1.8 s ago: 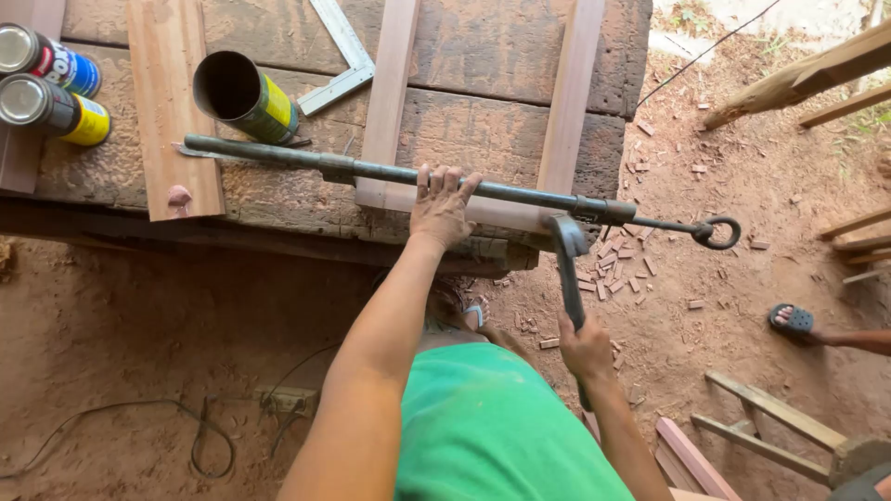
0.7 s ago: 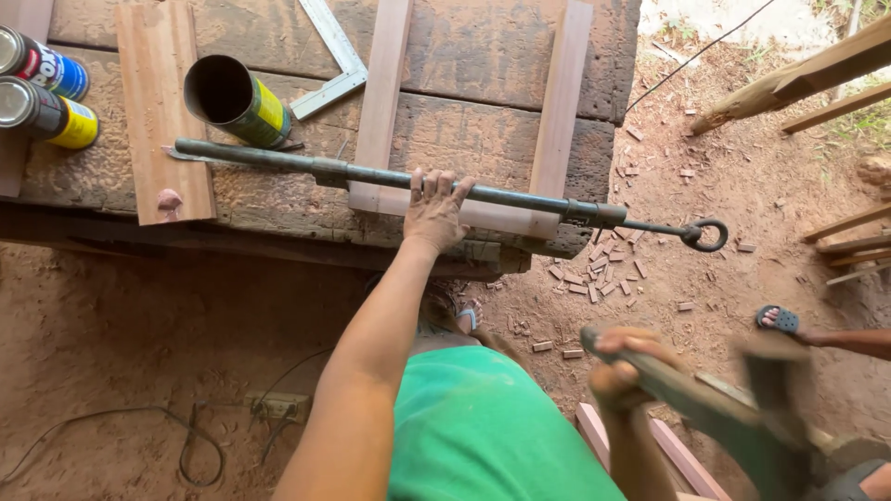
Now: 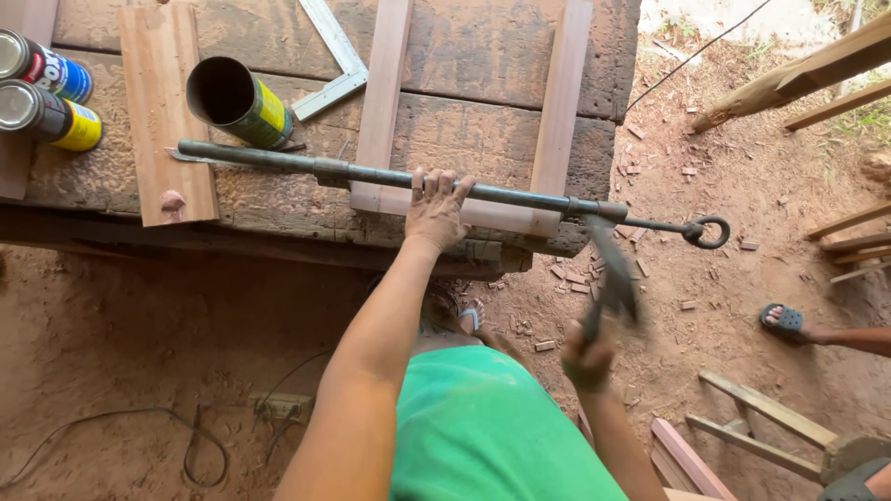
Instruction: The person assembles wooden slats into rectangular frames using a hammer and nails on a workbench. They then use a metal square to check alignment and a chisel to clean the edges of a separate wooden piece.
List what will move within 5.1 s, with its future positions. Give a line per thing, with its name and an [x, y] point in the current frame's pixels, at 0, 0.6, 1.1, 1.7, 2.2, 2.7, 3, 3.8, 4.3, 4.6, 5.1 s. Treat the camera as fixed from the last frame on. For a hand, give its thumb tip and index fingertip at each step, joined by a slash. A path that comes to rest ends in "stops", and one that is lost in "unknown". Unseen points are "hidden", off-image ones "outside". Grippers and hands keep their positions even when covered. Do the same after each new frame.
claw hammer: [603, 299] [564, 280] [533, 235] [439, 77] [434, 71] stops
long metal pipe clamp: [471, 191] [472, 190] [457, 194] [457, 194] [423, 200] [452, 215] [457, 207] [465, 206] [445, 144] [580, 48] outside
left hand: [468, 230]/[468, 180] [467, 229]/[468, 179] [474, 251]/[473, 208] [380, 267]/[379, 239] [423, 227]/[428, 178] [417, 194]/[412, 191] [412, 185]/[405, 188] [424, 187]/[418, 188] [486, 151]/[475, 147] [538, 126]/[537, 84] [330, 275]/[317, 269]
right hand: [572, 319]/[573, 323] [546, 306]/[557, 320] [522, 267]/[527, 282] [451, 175]/[470, 138] [495, 246]/[497, 243] [699, 223]/[696, 237] [691, 214]/[696, 217] [667, 189]/[704, 183] [555, 248]/[557, 226] [587, 179]/[591, 177] [604, 24]/[606, 33]

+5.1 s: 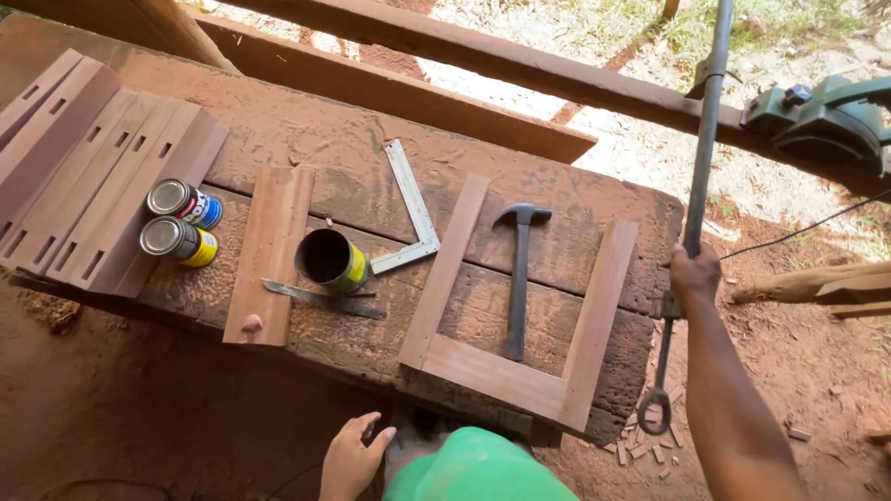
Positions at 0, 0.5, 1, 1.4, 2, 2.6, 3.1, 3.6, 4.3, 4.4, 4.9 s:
claw hammer: [519, 278] [519, 278] [519, 278] [521, 266] [488, 394] [454, 418] [458, 424] [457, 423] [446, 414] [435, 415] [418, 404]
long metal pipe clamp: [697, 195] [688, 196] [657, 243] stops
small metal nail punch: [361, 294] [361, 294] [361, 294] [361, 294] [350, 308] [388, 334] [401, 336] [398, 336] [409, 342] stops
left hand: [389, 434]/[377, 421] [387, 419]/[376, 407] [382, 407]/[376, 393] [348, 314]/[350, 302] [364, 311]/[361, 307] [391, 340]/[394, 327] [406, 335]/[410, 329] [404, 335]/[407, 331] [409, 340]/[415, 335] stops
right hand: [679, 248]/[680, 255] [652, 262]/[667, 261] [563, 293]/[587, 279] [531, 308]/[554, 292] [489, 446]/[499, 458] [472, 470]/[485, 453] [469, 469]/[483, 446] [466, 470]/[481, 446] [457, 457]/[470, 438] [459, 459]/[471, 435] [450, 442]/[462, 423]

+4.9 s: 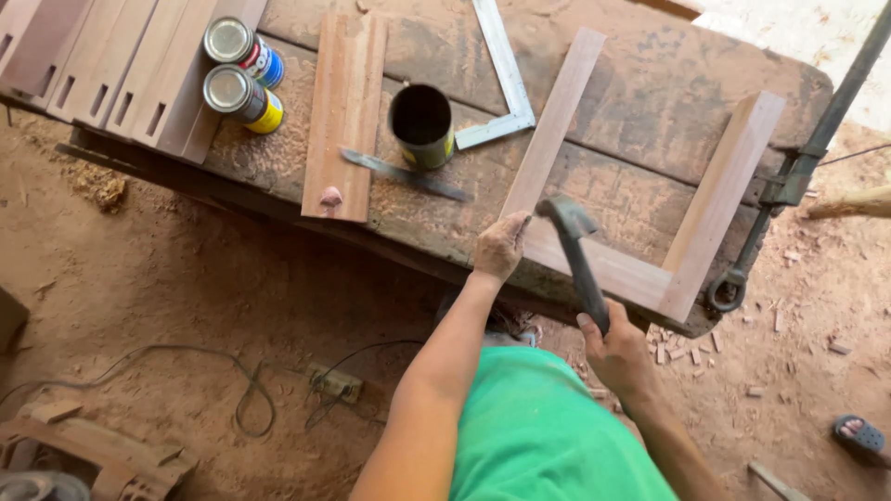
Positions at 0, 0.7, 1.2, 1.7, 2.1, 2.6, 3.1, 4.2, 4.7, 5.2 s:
claw hammer: [583, 278] [665, 276] [743, 387] [599, 294] [603, 315] [601, 318] [601, 318] [596, 294] [580, 292] [646, 345]
small metal nail punch: [525, 223] [517, 221] [523, 223] [490, 205] [509, 239] [507, 239] [508, 238] [518, 240] [517, 241] [500, 234]
left hand: [521, 226]/[526, 213] [520, 221]/[521, 212] [521, 224]/[525, 212] [492, 207]/[498, 208] [516, 237]/[520, 233] [514, 238]/[516, 234] [513, 238]/[514, 233] [516, 242]/[521, 237] [517, 243]/[521, 237] [505, 233]/[510, 233]
right hand: [587, 322]/[596, 304] [640, 340]/[648, 327] [659, 377]/[637, 366] [591, 335]/[602, 326] [593, 357]/[605, 345] [588, 358]/[601, 347] [590, 359]/[602, 348] [589, 340]/[601, 324] [578, 334]/[594, 325] [641, 385]/[641, 380]

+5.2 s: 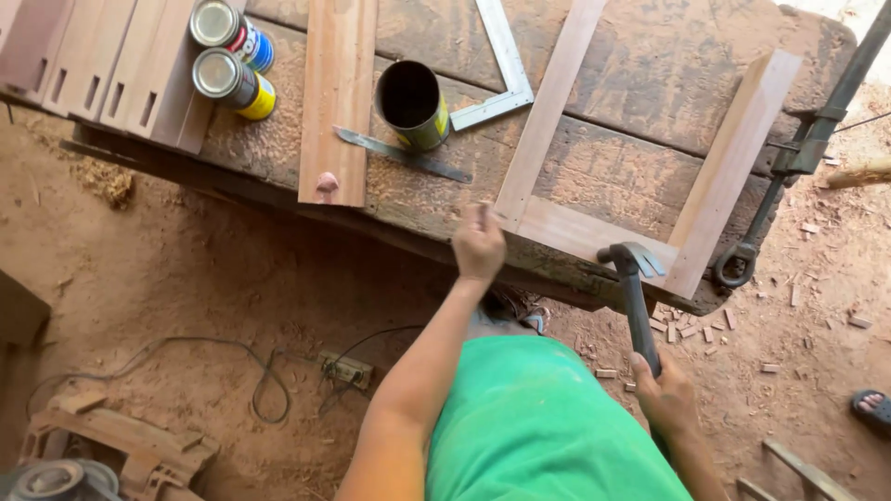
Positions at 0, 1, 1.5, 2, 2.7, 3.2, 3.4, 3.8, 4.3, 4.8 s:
claw hammer: [638, 317] [661, 347] [667, 362] [671, 375] [665, 375] [667, 368] [663, 370] [661, 366] [819, 450] [686, 338]
U-shaped wooden frame: [596, 239] [545, 222] [545, 228] [532, 221] stops
small metal nail punch: [484, 213] [573, 239] [615, 252] [612, 246] [616, 251] [614, 249] [614, 248] [616, 255] [618, 258] [609, 251]
left hand: [489, 212]/[494, 211] [563, 172]/[559, 175] [624, 255]/[623, 248] [621, 250]/[615, 244] [624, 252]/[619, 250] [621, 250]/[617, 247] [622, 251]/[618, 246] [621, 252]/[623, 248] [618, 256]/[625, 248] [615, 251]/[618, 243]
right hand: [634, 357]/[635, 353] [643, 394]/[642, 386] [650, 408]/[652, 397] [655, 422]/[658, 411] [652, 425]/[655, 411] [655, 417]/[658, 402] [651, 419]/[658, 404] [651, 417]/[661, 401] [748, 451]/[770, 438] [671, 378]/[670, 357]

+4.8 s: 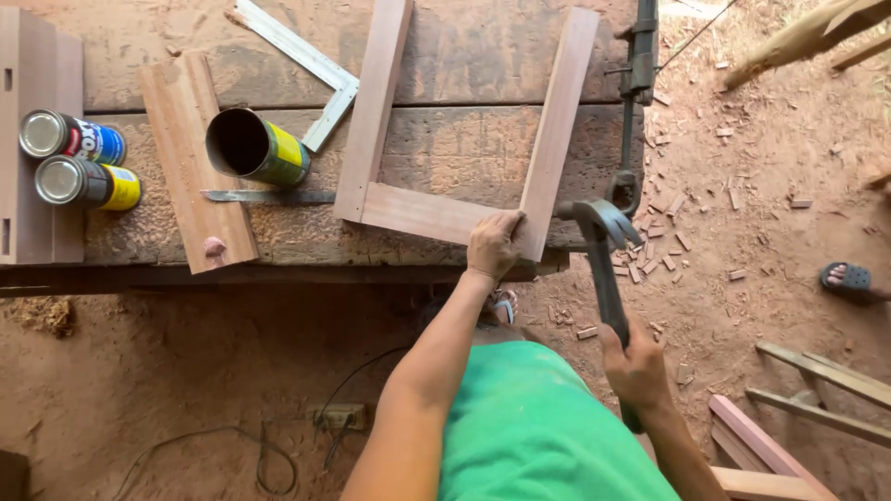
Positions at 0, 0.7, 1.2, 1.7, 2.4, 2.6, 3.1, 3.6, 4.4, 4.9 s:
claw hammer: [607, 285] [626, 298] [733, 332] [632, 286] [619, 311] [618, 312] [616, 314] [648, 324] [610, 308] [697, 335]
small metal nail punch: [518, 223] [527, 217] [537, 222] [504, 208] [515, 235] [515, 236] [515, 237] [519, 244] [510, 244] [517, 246]
left hand: [522, 221]/[523, 213] [528, 217]/[526, 218] [531, 224]/[537, 212] [510, 205]/[516, 202] [515, 239]/[515, 234] stops
right hand: [601, 329]/[600, 308] [620, 351]/[617, 343] [671, 372]/[688, 344] [621, 334]/[619, 340] [614, 360]/[610, 361] [613, 361]/[610, 365] [612, 363]/[608, 361] [627, 379]/[630, 371] [606, 355]/[609, 351] [642, 388]/[656, 361]

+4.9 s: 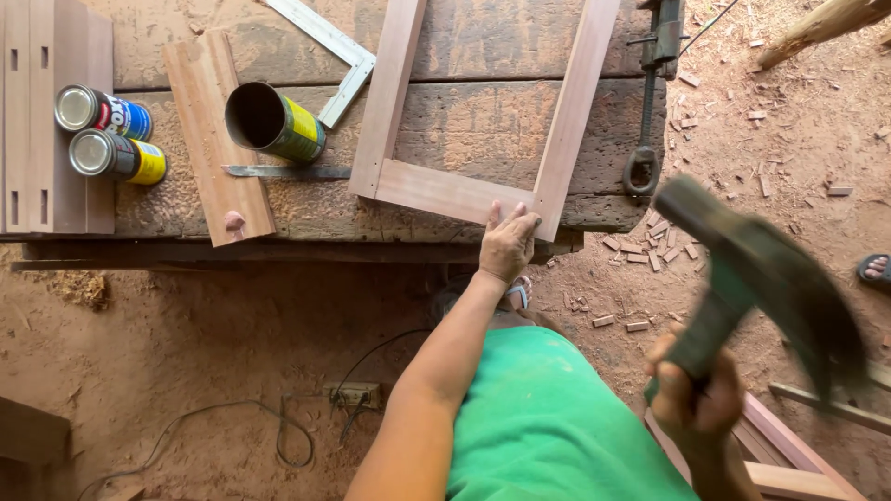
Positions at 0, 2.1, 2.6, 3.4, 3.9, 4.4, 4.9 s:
claw hammer: [721, 313] hidden [613, 339] [612, 364] [621, 363] [622, 348] [524, 250]
U-shaped wooden frame: [454, 196] [454, 196] [454, 196] [475, 176] [498, 143] [437, 158] [437, 158]
small metal nail punch: [535, 223] [257, 172] hidden hidden [292, 166] stops
left hand: [533, 224]/[537, 217] [300, 177]/[288, 171] [335, 186]/[330, 181] [531, 217]/[562, 146] [461, 165]/[445, 144] [449, 232]/[453, 227] [421, 181]/[411, 160]

